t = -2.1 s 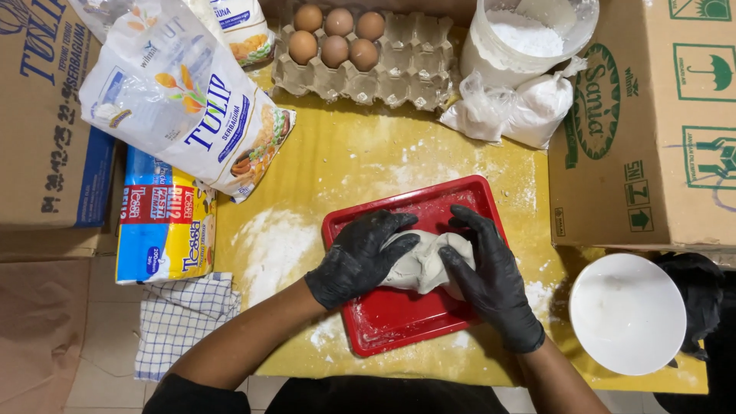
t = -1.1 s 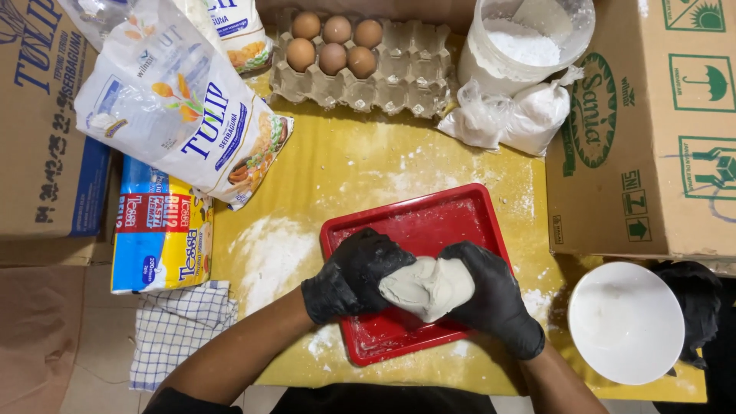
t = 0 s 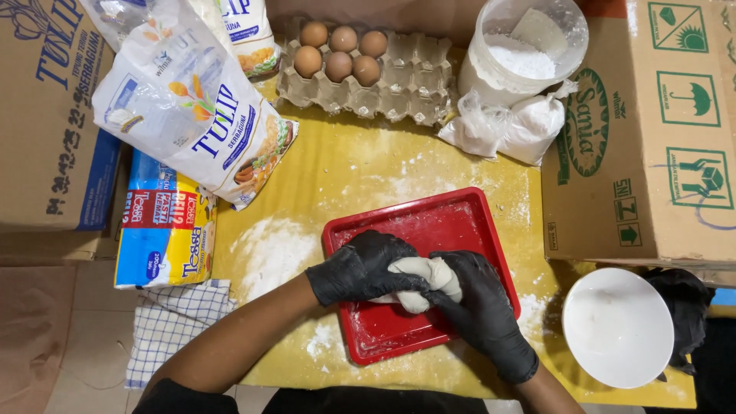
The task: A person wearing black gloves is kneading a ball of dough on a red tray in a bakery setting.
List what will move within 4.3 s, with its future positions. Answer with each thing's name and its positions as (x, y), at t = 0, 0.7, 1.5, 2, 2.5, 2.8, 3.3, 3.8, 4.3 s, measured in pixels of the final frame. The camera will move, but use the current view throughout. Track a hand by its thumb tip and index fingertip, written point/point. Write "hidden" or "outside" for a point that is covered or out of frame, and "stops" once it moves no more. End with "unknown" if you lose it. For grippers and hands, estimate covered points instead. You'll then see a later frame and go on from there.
ball of white dough: (423, 282) (420, 274) (449, 304) (427, 315) (441, 320) (410, 290) (426, 287) stops
left hand: (423, 290)/(420, 290) (417, 330)/(411, 250) (426, 295)/(439, 235) (421, 290)/(430, 237) (348, 244)/(376, 210) (386, 330)/(373, 257) (419, 327)/(412, 270) (403, 291)/(397, 240) (426, 298)/(414, 247)
right hand: (422, 292)/(435, 256) (414, 304)/(429, 243) (506, 303)/(460, 230) (438, 355)/(449, 240) (447, 345)/(454, 308) (425, 312)/(432, 320) (425, 312)/(436, 275) (438, 308)/(448, 260) (424, 293)/(425, 252)

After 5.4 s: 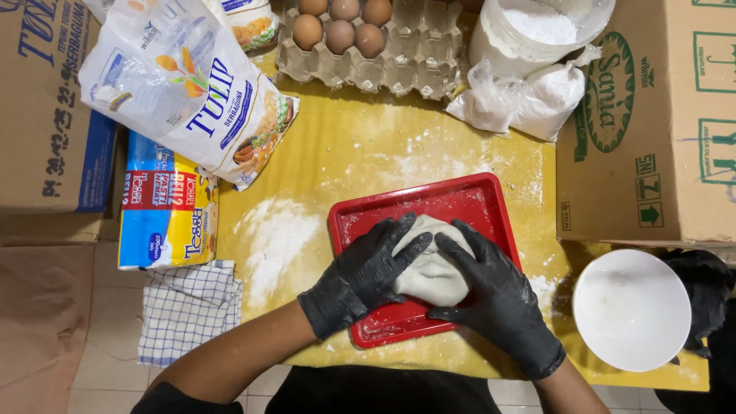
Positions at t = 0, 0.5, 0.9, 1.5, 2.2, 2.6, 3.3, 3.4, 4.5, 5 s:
ball of white dough: (431, 261) (432, 255) (428, 258) (431, 262) (427, 256) (434, 258) (432, 250) (434, 245) (442, 315) (430, 317)
left hand: (421, 283)/(426, 237) (424, 278)/(419, 240) (411, 303)/(406, 233) (425, 263)/(425, 240) (426, 299)/(416, 217) (423, 286)/(427, 242) (415, 297)/(419, 230) (425, 290)/(422, 230) (412, 278)/(444, 248) (376, 225)/(406, 209)
right hand: (429, 311)/(442, 238) (423, 289)/(434, 237) (429, 306)/(454, 225) (435, 270)/(437, 235) (408, 287)/(441, 215) (437, 287)/(451, 232) (426, 285)/(433, 222) (428, 279)/(433, 228) (464, 346)/(457, 228) (431, 344)/(436, 287)

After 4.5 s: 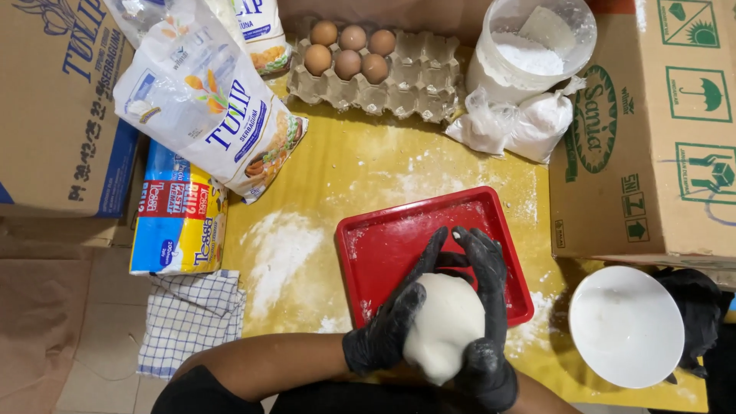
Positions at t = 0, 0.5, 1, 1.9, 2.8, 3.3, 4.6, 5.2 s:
ball of white dough: (443, 324) (432, 326) (426, 288) (437, 275) (435, 277) (436, 274) (432, 270) (426, 285)
left hand: (414, 290)/(444, 264) (380, 239)/(408, 226) (414, 368)/(423, 276) (418, 321)/(415, 227) (385, 291)/(410, 238) (403, 258)/(413, 249) (417, 277)/(415, 231) (416, 312)/(428, 250)
right hand: (464, 347)/(456, 240) (432, 353)/(437, 297) (425, 319)/(431, 301) (450, 288)/(466, 235) (449, 324)/(475, 239) (453, 308)/(454, 235) (460, 298)/(469, 244) (426, 322)/(435, 254)

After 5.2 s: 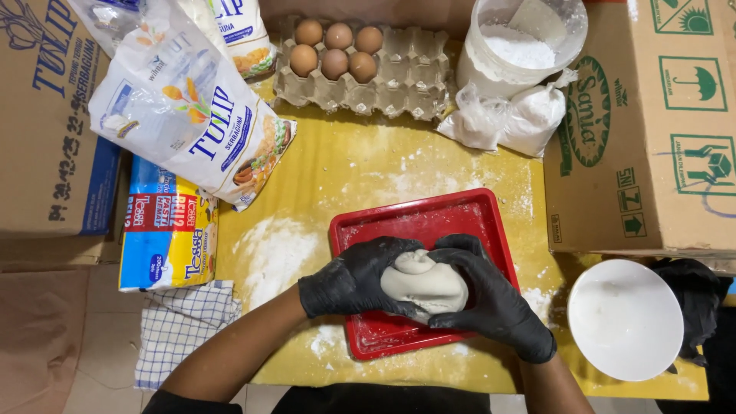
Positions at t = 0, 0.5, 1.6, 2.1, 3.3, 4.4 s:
ball of white dough: (423, 285) (429, 304) (428, 270) stops
left hand: (414, 314)/(424, 250) (412, 312)/(424, 268) (416, 293)/(408, 261) (422, 280)/(413, 225) (409, 292)/(407, 245) (432, 303)/(428, 238)
right hand: (424, 323)/(431, 254) (434, 335)/(431, 280) (436, 315)/(445, 253) (431, 281)/(432, 231) (420, 300)/(431, 225) (408, 293)/(431, 231)

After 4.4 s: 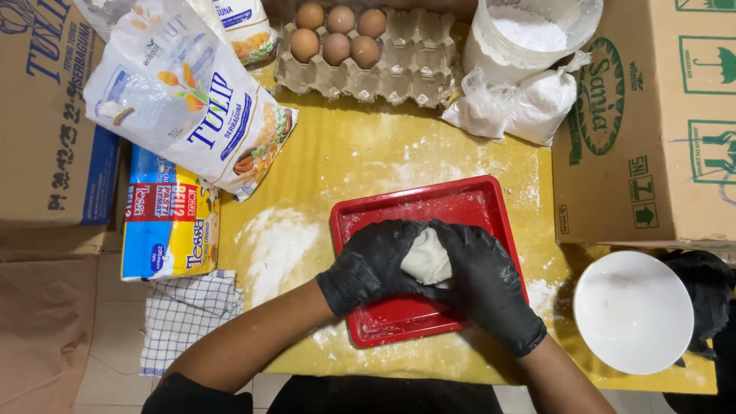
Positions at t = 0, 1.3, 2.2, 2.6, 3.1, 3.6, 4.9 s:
ball of white dough: (427, 256) (434, 262) (455, 296) (439, 308) (424, 327) (420, 275) (424, 272)
left hand: (434, 294)/(430, 229) (436, 317)/(433, 232) (419, 265)/(419, 258) (419, 274)/(413, 279) (396, 243)/(442, 235) (410, 313)/(414, 257) (414, 276)/(409, 243)
right hand: (410, 285)/(434, 221) (431, 298)/(436, 228) (496, 273)/(474, 232) (456, 312)/(440, 231) (420, 365)/(436, 288) (433, 295)/(440, 279) (429, 280)/(433, 229)

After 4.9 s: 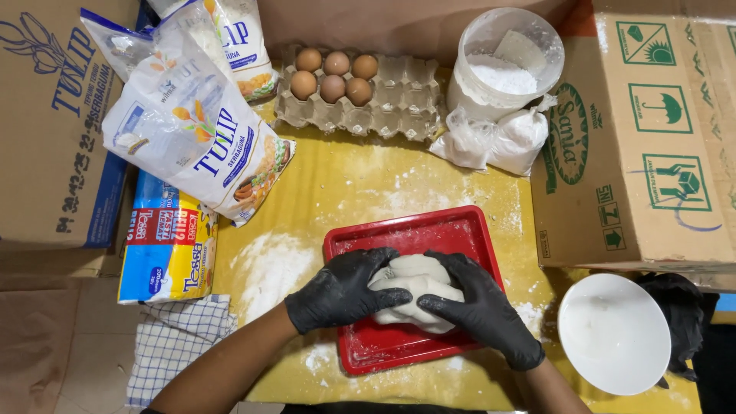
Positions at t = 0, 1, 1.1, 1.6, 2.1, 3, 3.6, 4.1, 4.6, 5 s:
ball of white dough: (416, 292) (416, 295) (414, 294) (418, 296) (424, 295) (417, 287) (421, 281) (441, 323) (415, 331) (427, 341)
left hand: (407, 295)/(402, 265) (407, 331)/(406, 261) (412, 318)/(411, 254) (410, 298)/(395, 293) (406, 336)/(413, 274) (412, 315)/(409, 248) (423, 297)/(415, 269) (418, 356)/(429, 274) (399, 359)/(404, 344) (345, 303)/(361, 244)
right hand: (421, 300)/(424, 252) (418, 335)/(427, 264) (411, 330)/(425, 257) (415, 315)/(423, 285) (425, 335)/(425, 275) (434, 318)/(441, 259) (414, 305)/(423, 267) (483, 308)/(457, 251) (421, 382)/(425, 266) (421, 366)/(440, 293)

